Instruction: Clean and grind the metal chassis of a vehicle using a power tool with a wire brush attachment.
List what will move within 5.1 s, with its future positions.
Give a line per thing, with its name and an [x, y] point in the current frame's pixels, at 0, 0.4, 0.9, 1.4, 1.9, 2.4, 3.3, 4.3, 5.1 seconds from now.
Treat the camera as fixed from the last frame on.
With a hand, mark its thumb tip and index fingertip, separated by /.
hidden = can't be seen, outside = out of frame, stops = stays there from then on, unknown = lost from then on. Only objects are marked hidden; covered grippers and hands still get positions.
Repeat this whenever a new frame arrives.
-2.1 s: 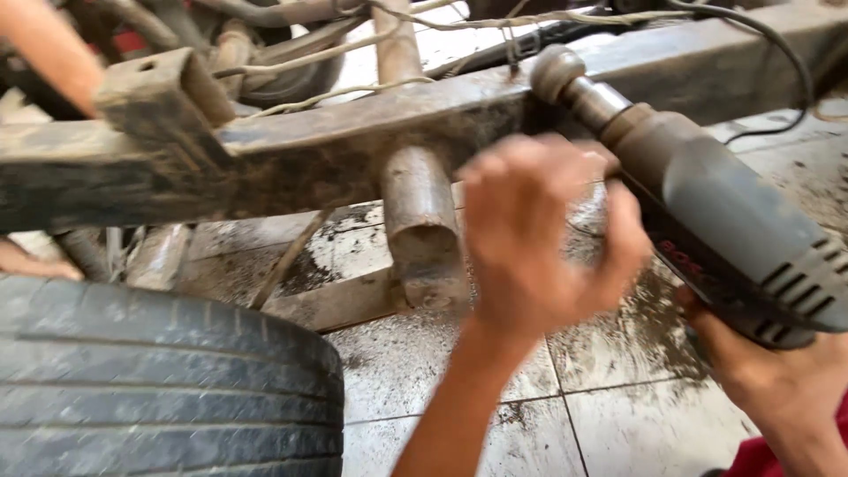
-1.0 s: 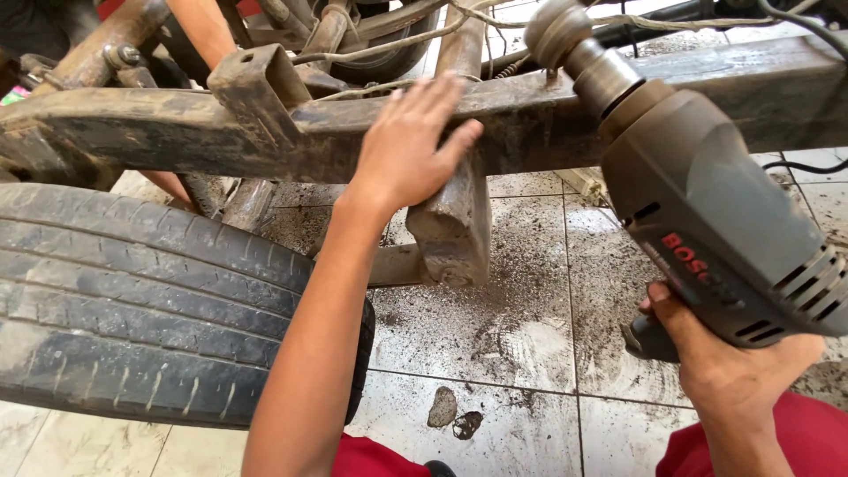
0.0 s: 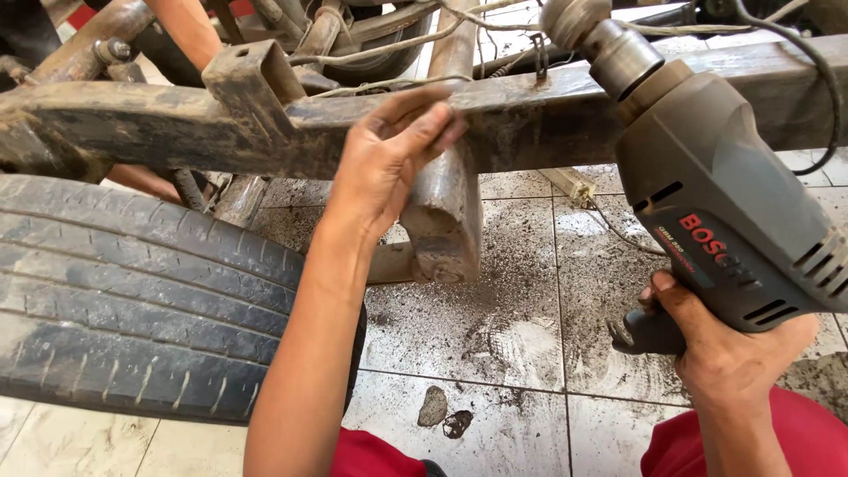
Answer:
gray Bosch drill with wire brush: [716, 186] [701, 185] [689, 189] [678, 185] [651, 197] [512, 234] [251, 168] [273, 158] [282, 192]
left hand: [436, 104]/[443, 93] [331, 133]/[329, 140] [369, 144]/[339, 93] [241, 137]/[195, 86] [185, 165]/[164, 98] [282, 246]/[324, 274] [228, 184]/[320, 181] [240, 168]/[323, 166] [253, 204]/[310, 196]
right hand: [667, 276]/[692, 249] [663, 272]/[674, 260] [653, 277]/[662, 268] [650, 299]/[645, 295] [641, 301]/[641, 285] [523, 348]/[509, 335] [274, 251]/[298, 199] [293, 243]/[319, 192] [309, 274]/[344, 230]

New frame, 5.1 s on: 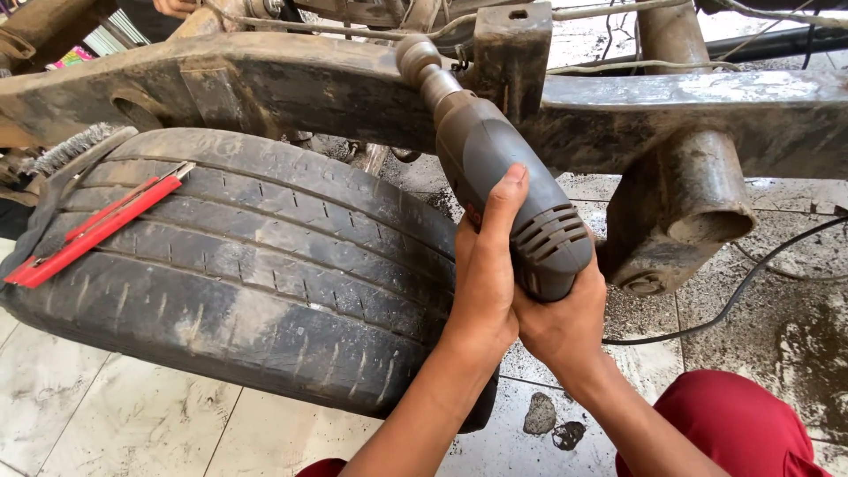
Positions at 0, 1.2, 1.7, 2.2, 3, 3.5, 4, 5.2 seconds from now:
gray Bosch drill with wire brush: [493, 166] [480, 121] [459, 92] [444, 97] [449, 102] [450, 100] [449, 79] [443, 92]
left hand: [510, 178]/[521, 176] [485, 115]/[522, 138] [454, 79]/[503, 104] [441, 93]/[493, 115] [447, 94]/[495, 115] [443, 95]/[494, 114] [440, 67]/[484, 86] [441, 88]/[484, 100]
right hand: [498, 270]/[545, 221] [487, 225]/[533, 170] [474, 191]/[512, 126] [469, 202]/[504, 135] [476, 203]/[511, 139] [478, 208]/[515, 137] [467, 180]/[501, 113] [467, 194]/[503, 121]

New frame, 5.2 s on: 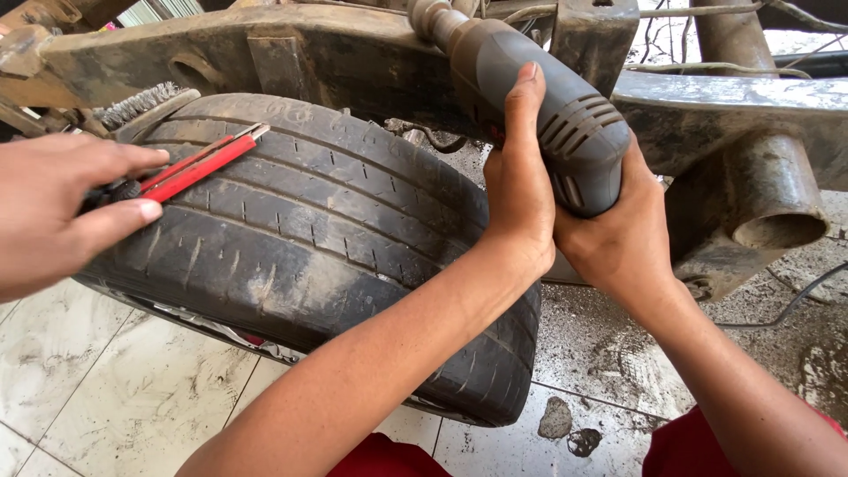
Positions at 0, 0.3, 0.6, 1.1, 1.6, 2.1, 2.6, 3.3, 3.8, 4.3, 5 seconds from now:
gray Bosch drill with wire brush: [523, 90] [507, 74] [512, 79] [519, 110] [477, 94] [498, 74] [492, 94] [501, 87] [497, 98] [570, 150] [571, 161]
left hand: [534, 85]/[557, 101] [514, 64]/[538, 79] [512, 72]/[529, 87] [528, 109]/[554, 122] [472, 88]/[513, 97] [497, 66]/[523, 78] [485, 88]/[524, 94] [494, 80]/[529, 79] [486, 90]/[537, 101] [608, 128]/[601, 157] [605, 90]/[606, 148]
right hand: [536, 198]/[582, 125] [528, 181]/[569, 110] [530, 186]/[569, 116] [533, 221]/[586, 146] [495, 198]/[538, 122] [508, 185]/[553, 112] [510, 201]/[553, 130] [519, 193]/[559, 120] [515, 201]/[559, 119] [563, 266]/[584, 243] [556, 291]/[597, 283]

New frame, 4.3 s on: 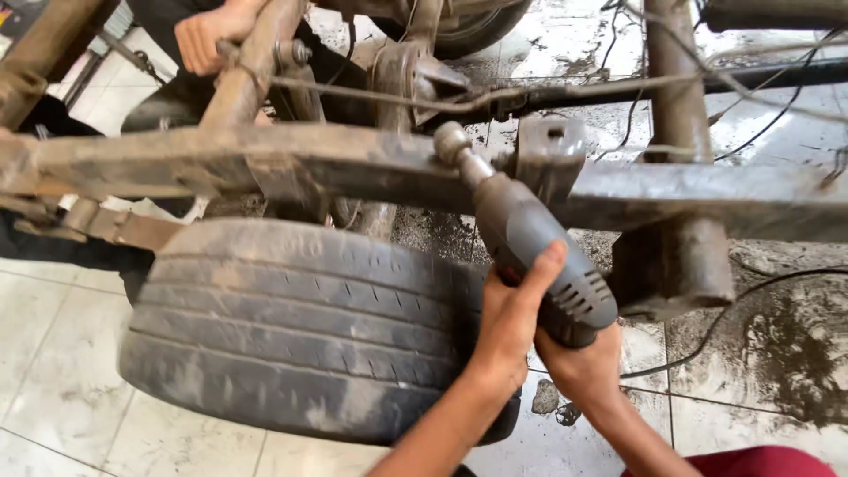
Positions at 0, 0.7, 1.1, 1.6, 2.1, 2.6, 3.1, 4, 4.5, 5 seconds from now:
gray Bosch drill with wire brush: [527, 236] [528, 264] [559, 255] [492, 263] [470, 272] [473, 276] [453, 283] [444, 272] [407, 261] [459, 261]
left hand: [552, 255]/[552, 246] [546, 251]/[553, 264] [561, 242]/[583, 272] [481, 252]/[515, 275] [453, 255]/[495, 290] [453, 255]/[495, 298] [434, 267]/[477, 295] [412, 259]/[464, 284] [373, 247]/[428, 269] [433, 247]/[484, 278]
right hand: [533, 324]/[547, 299] [528, 378]/[557, 357] [534, 371]/[589, 357] [478, 374]/[547, 325] [450, 373]/[524, 325] [451, 377]/[520, 330] [427, 387]/[500, 330] [416, 380]/[492, 318] [384, 370]/[452, 298] [420, 363]/[501, 302]

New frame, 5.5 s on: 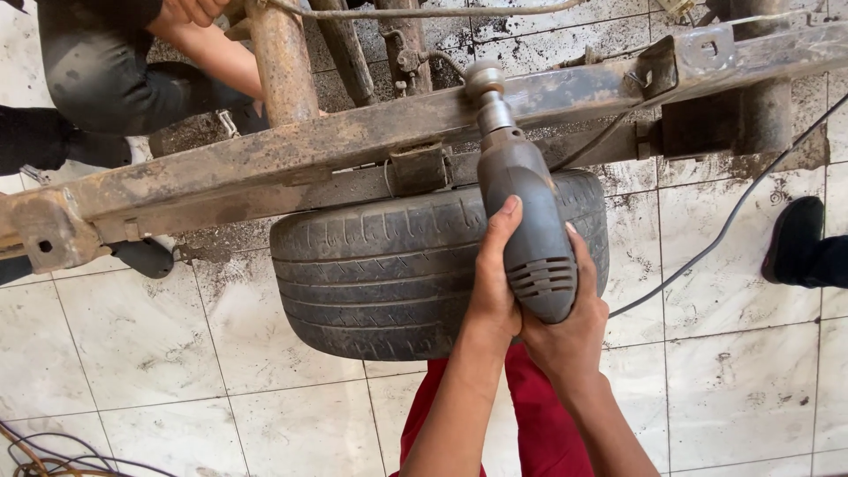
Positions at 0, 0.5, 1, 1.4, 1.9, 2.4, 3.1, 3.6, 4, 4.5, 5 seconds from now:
gray Bosch drill with wire brush: [522, 199] [548, 218] [541, 227] [533, 233] [539, 234] [523, 245] [506, 249] [477, 245] [477, 248] [419, 267] [418, 271]
left hand: [508, 204]/[545, 208] [539, 222]/[570, 227] [526, 236]/[565, 239] [515, 243]/[556, 240] [522, 239]/[569, 238] [546, 262]/[551, 260] [530, 263]/[540, 263] [493, 259]/[510, 257] [490, 261]/[506, 254] [425, 280]/[453, 276] [422, 285]/[451, 287]
right hand: [512, 289]/[575, 228] [531, 304]/[597, 251] [534, 314]/[598, 258] [531, 319]/[587, 262] [544, 325]/[601, 258] [535, 337]/[575, 262] [520, 342]/[564, 265] [497, 343]/[534, 261] [498, 345]/[534, 265] [451, 368]/[475, 282] [445, 370]/[469, 286]

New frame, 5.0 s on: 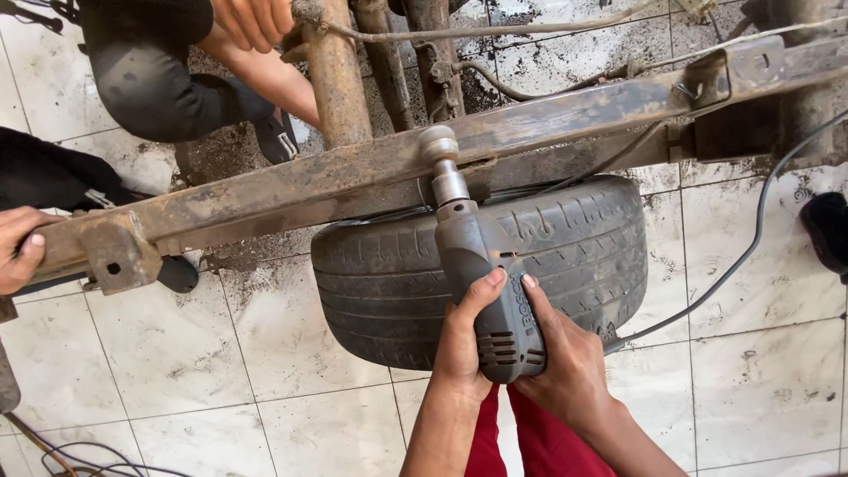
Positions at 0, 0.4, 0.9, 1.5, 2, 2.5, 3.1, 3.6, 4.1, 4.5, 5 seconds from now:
gray Bosch drill with wire brush: [478, 262] [523, 243] [560, 226] [477, 251] [431, 260] [407, 264] [500, 261] [491, 291] [466, 314] [457, 330] [434, 329]
left hand: [491, 278]/[511, 278] [542, 255]/[558, 255] [576, 237]/[590, 238] [483, 264]/[511, 260] [430, 273]/[464, 266] [404, 274]/[442, 265] [506, 279]/[529, 265] [495, 321]/[532, 314] [472, 351]/[490, 342] [459, 360]/[482, 344] [432, 365]/[460, 342]
right hand: [503, 360]/[534, 277] [532, 345]/[578, 262] [565, 334]/[609, 249] [508, 353]/[533, 261] [478, 355]/[482, 266] [460, 359]/[457, 267] [517, 367]/[556, 286] [513, 393]/[544, 317] [490, 415]/[517, 346] [467, 414]/[503, 344] [443, 414]/[483, 344]

